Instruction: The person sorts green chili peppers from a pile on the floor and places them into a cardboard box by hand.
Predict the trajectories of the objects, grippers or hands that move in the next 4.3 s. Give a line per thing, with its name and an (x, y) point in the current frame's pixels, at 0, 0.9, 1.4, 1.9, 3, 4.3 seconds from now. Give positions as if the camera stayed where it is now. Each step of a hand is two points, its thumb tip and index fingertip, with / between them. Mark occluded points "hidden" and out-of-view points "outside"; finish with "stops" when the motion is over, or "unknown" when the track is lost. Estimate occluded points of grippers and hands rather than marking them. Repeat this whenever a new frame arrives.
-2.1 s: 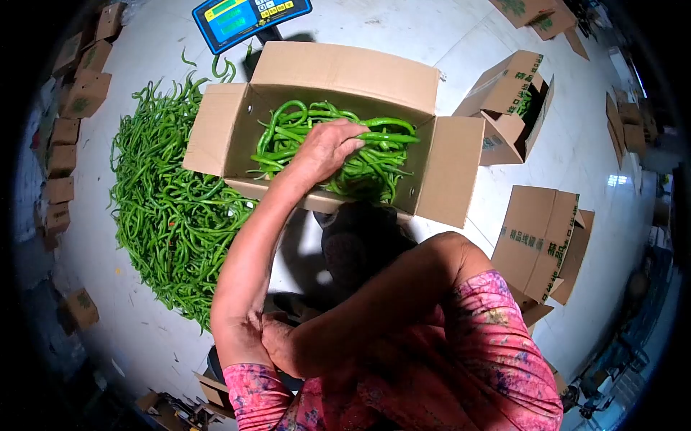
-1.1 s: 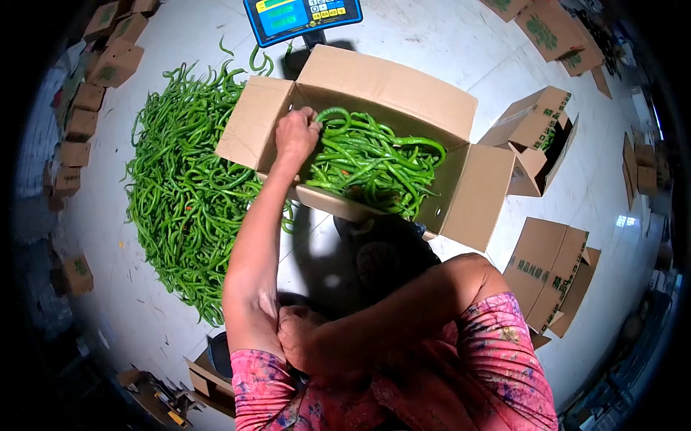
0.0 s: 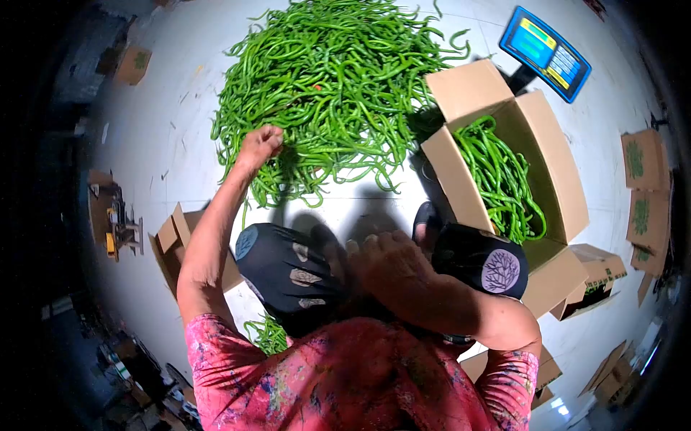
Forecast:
bunch of green chili peppers: hidden hidden (259, 119) (275, 114) (278, 93) (249, 117)
left hand: (279, 138)/(282, 135) (277, 158)/(276, 140) (264, 123)/(259, 116) (274, 120)/(271, 107) (282, 103)/(283, 83) (243, 89)/(247, 84)
right hand: (370, 271)/(367, 258) (356, 254)/(343, 228) (354, 247)/(336, 223) (353, 246)/(337, 221) (350, 248)/(333, 219) (347, 209)/(329, 182)

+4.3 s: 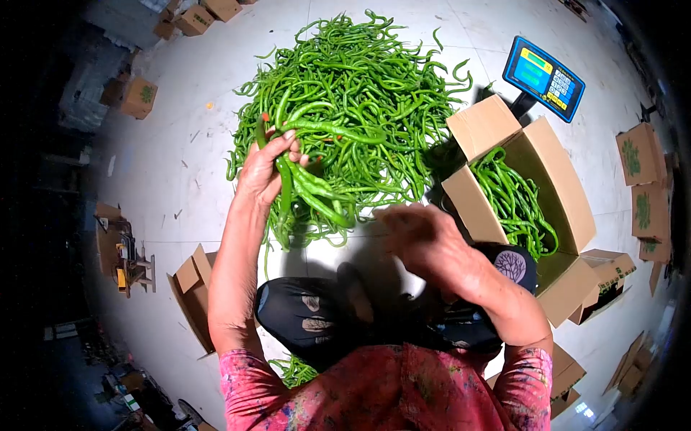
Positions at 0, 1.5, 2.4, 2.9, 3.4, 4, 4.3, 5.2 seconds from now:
bunch of green chili peppers: (295, 164) (343, 205) (394, 216) (440, 205) (499, 194) (496, 172) (533, 181) (500, 195)
red-tipped green chili pepper: (266, 142) (304, 173) (342, 154) (366, 163) (360, 139) (576, 217) (539, 269) (539, 269)
slender green chili pepper: (337, 131) (492, 120) hidden hidden hidden hidden hidden hidden
left hand: (289, 135)/(289, 130) (341, 185)/(341, 165) (387, 177)/(397, 158) (409, 174)/(422, 172) (382, 165)/(376, 148) (621, 267)/(634, 269) (612, 266)/(631, 258) (452, 190)/(460, 177)
right hand: (400, 249)/(384, 226) (493, 150)/(481, 149) (393, 250)/(384, 235) (419, 202)/(414, 203) (489, 175)/(479, 173) (478, 188)/(469, 173) (528, 186)/(515, 177) (497, 170)/(479, 156)

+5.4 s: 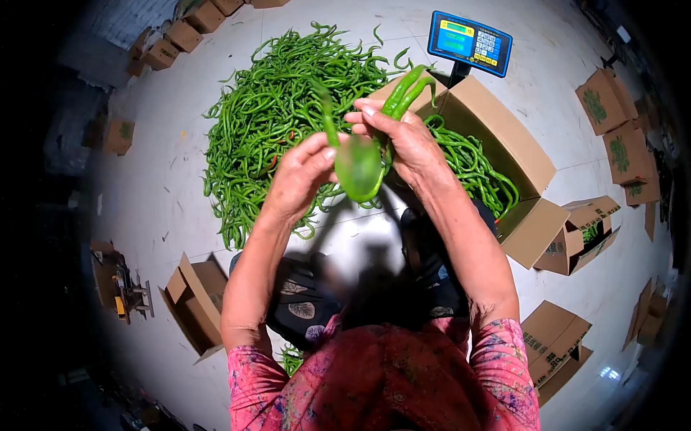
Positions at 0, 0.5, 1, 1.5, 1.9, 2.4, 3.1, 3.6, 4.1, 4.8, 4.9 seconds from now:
bunch of green chili peppers: (378, 131) (341, 132) (296, 147) (246, 169) (256, 168) (276, 165) (273, 166) (378, 85) (494, 171) hidden hidden
left hand: (335, 150)/(347, 141) (284, 137)/(297, 129) (297, 157)/(301, 141) (239, 152)/(253, 142) (244, 154)/(266, 143) (261, 155)/(288, 147) (282, 156)/(284, 145) (385, 105)/(391, 87) (487, 178)/(503, 155) (162, 350)/(175, 352) (143, 390)/(172, 406)
right hand: (367, 107)/(360, 104) (321, 143)/(317, 132) (294, 176)/(289, 152) (332, 113)/(327, 112) (328, 117)/(310, 123) (292, 174)/(297, 166) (304, 220)/(302, 215) (336, 253)/(334, 244) (334, 253)/(337, 244) (341, 244)/(337, 233) (338, 244)/(336, 233)

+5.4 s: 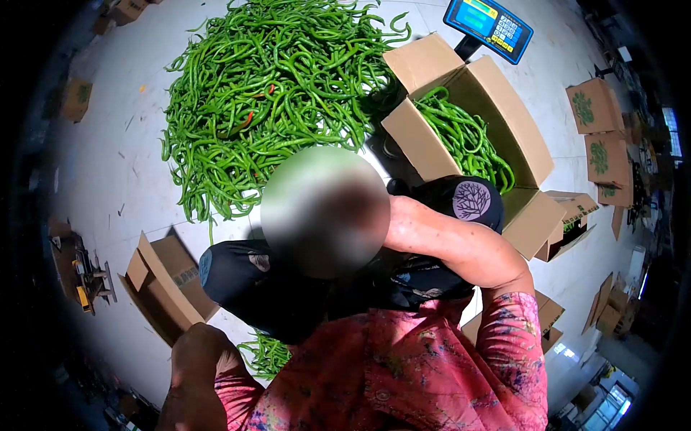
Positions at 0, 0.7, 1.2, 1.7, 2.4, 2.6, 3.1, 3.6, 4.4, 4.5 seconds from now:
bunch of long curved green chili peppers: hidden hidden (265, 146) (272, 153) (254, 108) (291, 115) (330, 78) (330, 122) (396, 103) (405, 93)
left hand: outside (231, 168)/(230, 153) (260, 150)/(264, 133) (271, 158)/(270, 151) (262, 101)/(261, 92) (306, 108)/(304, 94) (336, 117)/(301, 60) (304, 90)/(306, 86) (230, 83)/(238, 66) (242, 86)/(250, 72)
right hand: (328, 209)/(329, 204) (350, 222)/(330, 207) (347, 219)/(325, 202) (345, 220)/(325, 202) (317, 178)/(311, 131) (289, 135)/(291, 107) (301, 100)/(289, 91) (327, 121)/(315, 89) (362, 120)/(355, 96) (386, 99)/(374, 76)

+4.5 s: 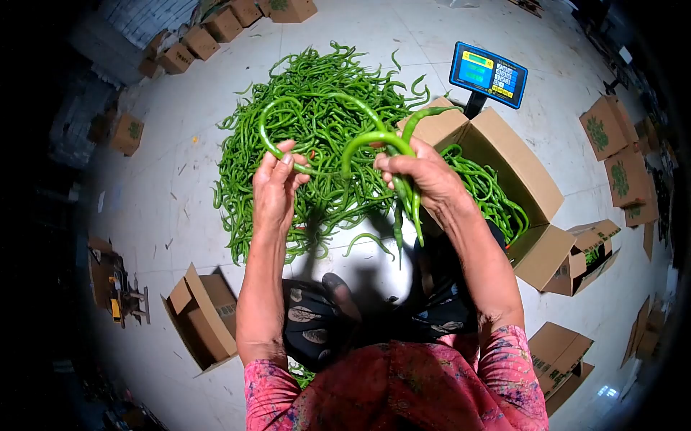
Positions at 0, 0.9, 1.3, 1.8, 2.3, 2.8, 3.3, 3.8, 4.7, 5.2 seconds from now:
bunch of long curved green chili peppers: (396, 156) (404, 150) (379, 160) (368, 165) (394, 155) (381, 156) (407, 156) (417, 171) (443, 181) (445, 174)
short green chili pepper: hidden hidden hidden hidden hidden (364, 186) (348, 176) hidden hidden hidden
left hand: (289, 154)/(294, 144) (365, 190)/(365, 176) (367, 182)/(376, 180) (332, 171)/(342, 163) (333, 179)/(349, 167) (367, 194)/(369, 173) (354, 195)/(358, 191) (388, 231)/(400, 238) (420, 282)/(442, 289) (432, 317)/(442, 312)
right hand: (382, 162)/(376, 146) (402, 135)/(389, 125) (374, 148)/(362, 135) (366, 159)/(360, 154) (402, 130)/(392, 132) (381, 153)/(369, 140) (412, 132)/(400, 130) (420, 139)/(423, 110) (454, 149)/(448, 145) (465, 140)/(458, 141)

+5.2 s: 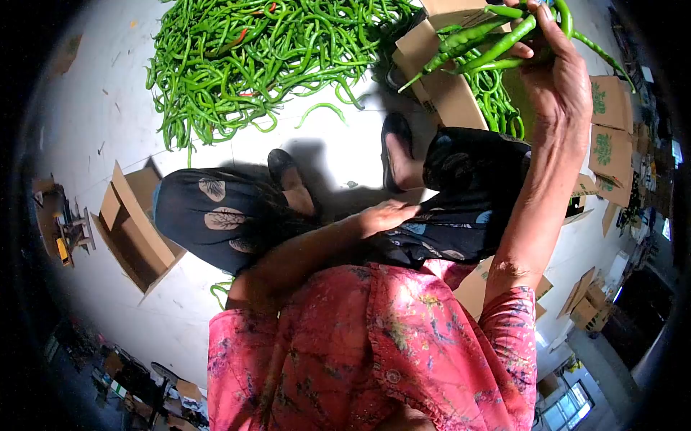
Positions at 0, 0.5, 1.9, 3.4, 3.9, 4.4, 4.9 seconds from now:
bunch of long curved green chili peppers: (502, 32) (477, 20) outside outside outside outside (313, 0)
left hand: (407, 217)/(417, 212) (355, 98)/(378, 94) outside outside (369, 1)/(365, 8) outside (348, 8)/outside
right hand: (550, 9)/(535, 4) outside outside outside outside outside outside

